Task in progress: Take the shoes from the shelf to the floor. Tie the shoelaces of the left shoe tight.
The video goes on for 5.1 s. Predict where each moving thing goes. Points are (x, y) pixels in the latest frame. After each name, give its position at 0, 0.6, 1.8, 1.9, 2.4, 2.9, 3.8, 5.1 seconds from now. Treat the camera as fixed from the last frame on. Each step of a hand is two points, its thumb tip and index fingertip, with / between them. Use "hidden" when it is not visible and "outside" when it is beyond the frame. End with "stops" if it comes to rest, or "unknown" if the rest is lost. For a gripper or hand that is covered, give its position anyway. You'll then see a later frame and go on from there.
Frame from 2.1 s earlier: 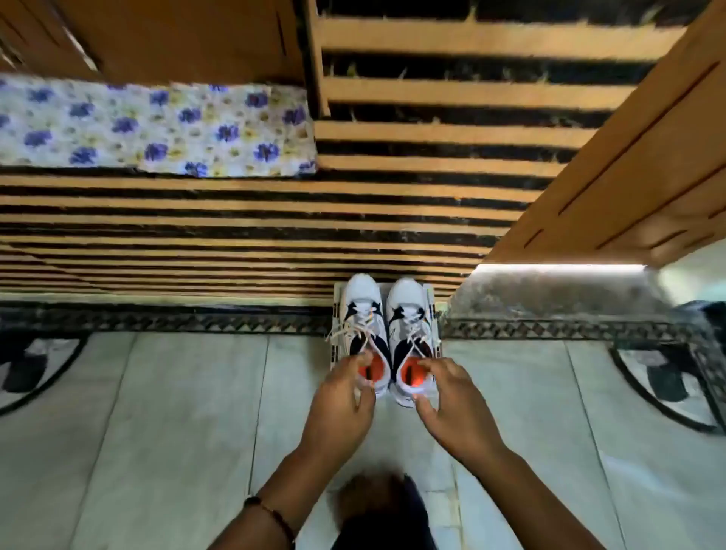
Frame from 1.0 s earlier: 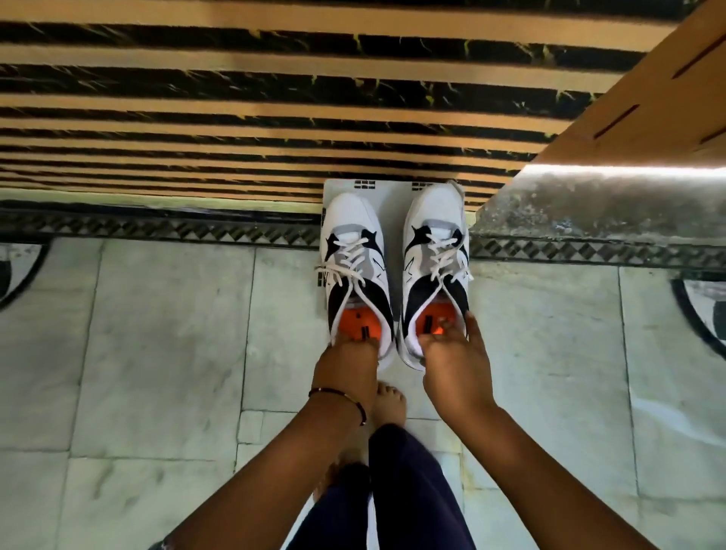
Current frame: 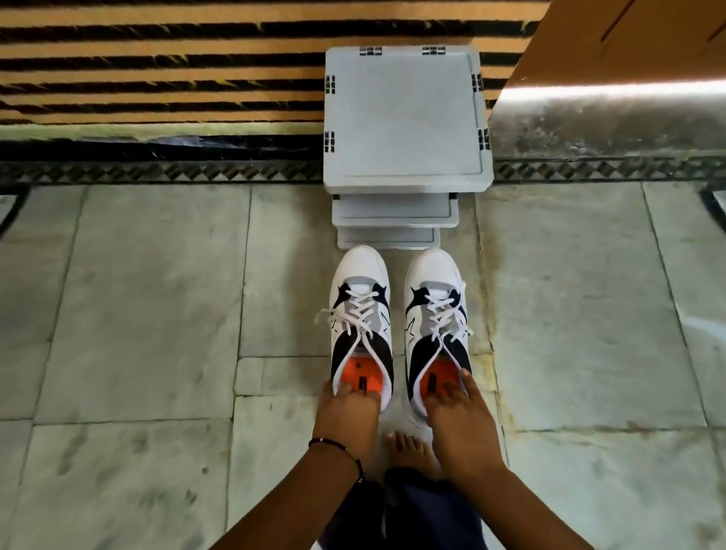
white and black sneaker with orange insole: (361, 330) (372, 310) (371, 318) (371, 318) (374, 325) (367, 321) (369, 324) (372, 317)
white and black sneaker with orange insole: (437, 331) (418, 315) (411, 355) stops
left hand: (357, 414)/(366, 390) (366, 376)/(365, 353) (378, 311)/(371, 310) (372, 312)/(365, 316) (378, 314)/(387, 295) (357, 296)/(361, 298) (369, 305)/(377, 306) (370, 335)/(363, 302)
right hand: (436, 454)/(440, 429) (426, 383)/(416, 374) (373, 320)/(373, 317) (377, 315)/(379, 317) (371, 318)/(370, 322) (365, 303)/(361, 313) (375, 299)/(372, 316) (429, 319)/(421, 287)

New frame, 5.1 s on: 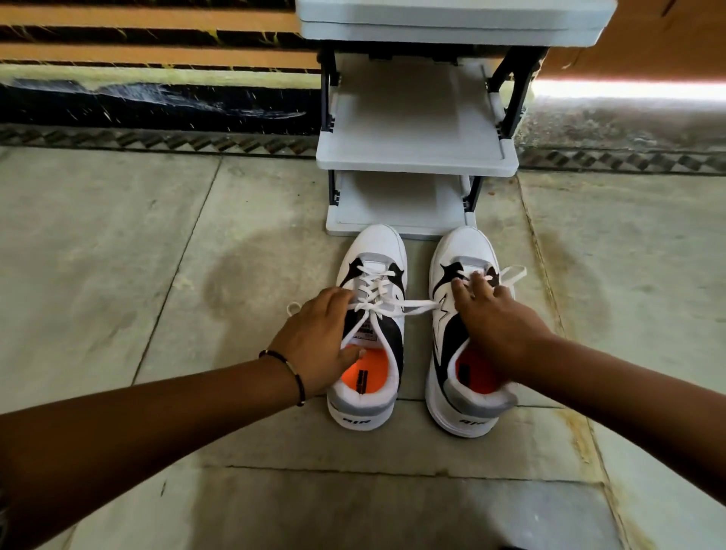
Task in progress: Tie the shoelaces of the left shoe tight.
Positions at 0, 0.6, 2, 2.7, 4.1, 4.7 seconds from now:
left hand: (367, 347)/(357, 288) (369, 325)/(357, 307) (310, 306)/(339, 309) (341, 266)/(357, 285) (363, 288)/(363, 285) (363, 280)/(368, 290)
right hand: (473, 326)/(457, 271) (396, 331)/(389, 317) (453, 330)/(440, 327) (384, 266)/(376, 281) (367, 319)/(354, 293) (377, 294)/(369, 295)

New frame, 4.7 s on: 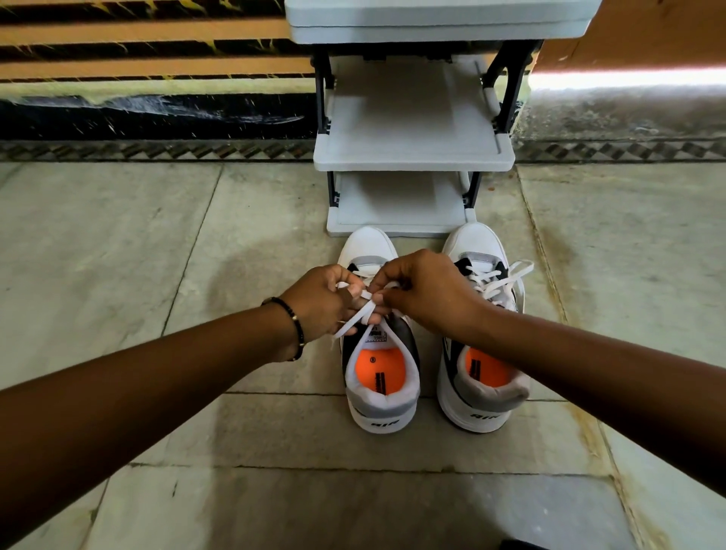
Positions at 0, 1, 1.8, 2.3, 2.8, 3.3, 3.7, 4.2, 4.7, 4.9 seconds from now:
white and black sneaker with orange insole: (378, 330) (379, 324) (371, 331) (358, 339) (352, 352) (339, 354) (335, 350) (345, 344) stops
left hand: (362, 279)/(367, 288) (369, 307)/(374, 295) (364, 307)/(368, 298) (366, 312)/(370, 298) (349, 298)/(358, 288) (343, 299)/(339, 304) (329, 311)/(298, 308) (326, 305)/(288, 305) (326, 301)/(312, 310) (331, 302)/(337, 287)
right hand: (376, 292)/(369, 293) (375, 301)/(367, 303) (372, 314)/(374, 319) (376, 310)/(373, 309) (368, 308)/(374, 308) (366, 311)/(373, 312) (394, 323)/(403, 330) (409, 317)/(425, 325) (418, 323)/(406, 319) (390, 312)/(389, 277)

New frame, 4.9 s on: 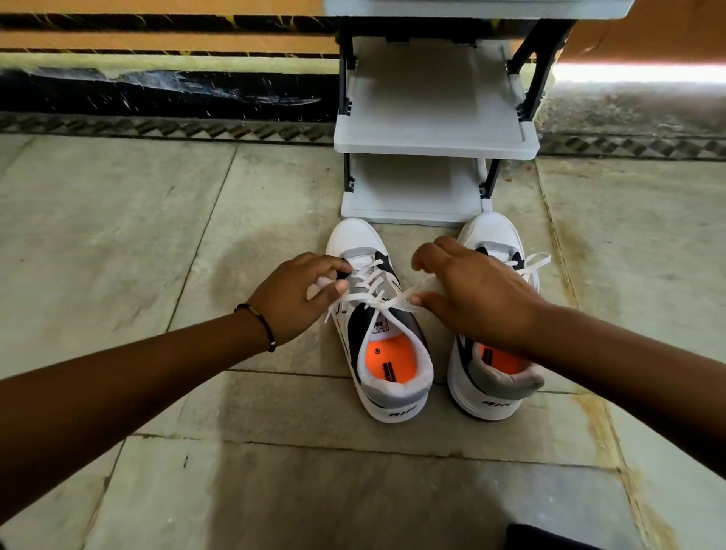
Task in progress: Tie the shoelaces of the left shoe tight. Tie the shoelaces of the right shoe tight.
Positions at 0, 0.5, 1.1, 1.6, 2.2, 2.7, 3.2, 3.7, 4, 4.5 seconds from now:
white and black sneaker with orange insole: (378, 320) (379, 321) (384, 321) (382, 327) (437, 331) stops
white and black sneaker with orange insole: (492, 318) (492, 318) (492, 318) (492, 318) (505, 320) (511, 322) (500, 333) stops
left hand: (348, 283)/(353, 270) (312, 300)/(336, 304) (340, 296)/(343, 295) (371, 331)/(355, 289) (434, 270)/(439, 233) (513, 288)/(511, 291) (509, 262)/(538, 273) (491, 243)/(502, 218) (489, 271)/(506, 277) (504, 289)/(481, 297)
right hand: (409, 295)/(408, 261) (416, 306)/(401, 299) (421, 310)/(412, 308) (393, 349)/(407, 347) (497, 269)/(503, 274) (508, 303)/(509, 284) (495, 309)/(489, 304) (498, 275)/(481, 292) (514, 257)/(508, 275) (512, 250)/(509, 277)

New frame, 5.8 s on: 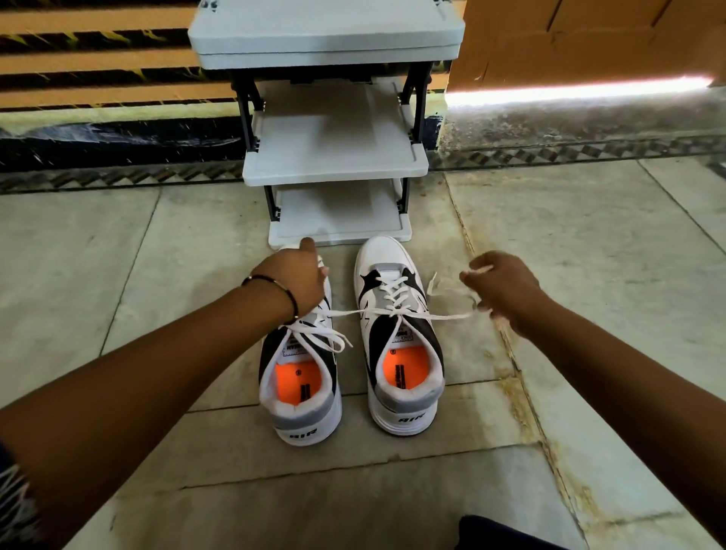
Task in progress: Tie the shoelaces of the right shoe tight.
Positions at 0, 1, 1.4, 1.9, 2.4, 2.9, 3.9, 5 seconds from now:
left hand: (320, 267)/(303, 251) (348, 303)/(363, 306) (345, 295)/(358, 301) (340, 305)/(348, 311) (382, 271)/(395, 277) (388, 288)/(398, 266) (398, 291)/(388, 287) (409, 309)/(403, 285)
right hand: (462, 272)/(466, 269) (452, 305)/(430, 305) (446, 296)/(432, 300) (445, 314)/(438, 321) (414, 266)/(406, 268) (399, 284)/(382, 263) (400, 291)/(397, 290) (406, 291)/(396, 296)

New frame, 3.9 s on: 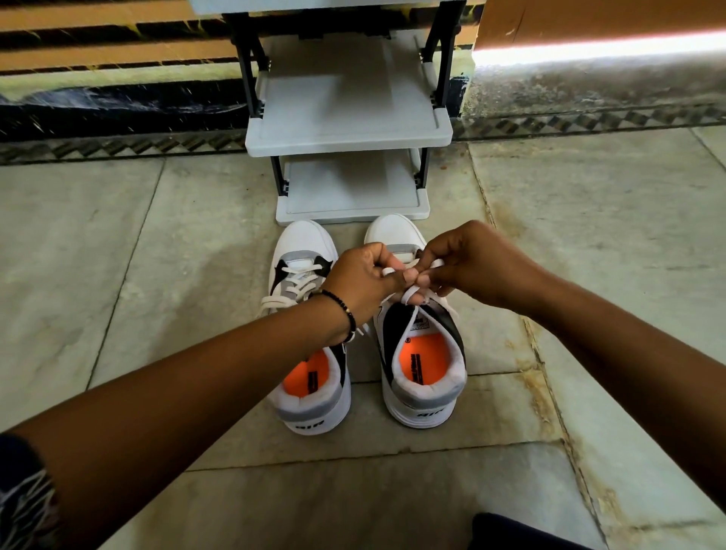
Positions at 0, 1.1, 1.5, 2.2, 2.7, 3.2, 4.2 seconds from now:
white and black sneaker with orange insole: (415, 323) (413, 323) (399, 324) stops
left hand: (415, 276)/(403, 273) (426, 297)/(420, 269) (416, 281)/(408, 261) (401, 279)/(406, 272) (393, 245)/(387, 262) (381, 262)/(360, 256) (377, 286)/(384, 284)
right hand: (417, 276)/(413, 275) (423, 276)/(412, 282) (414, 284)/(415, 282) (414, 284)/(419, 294) (448, 279)/(428, 281) (458, 279)/(446, 283) (454, 266)/(452, 268)

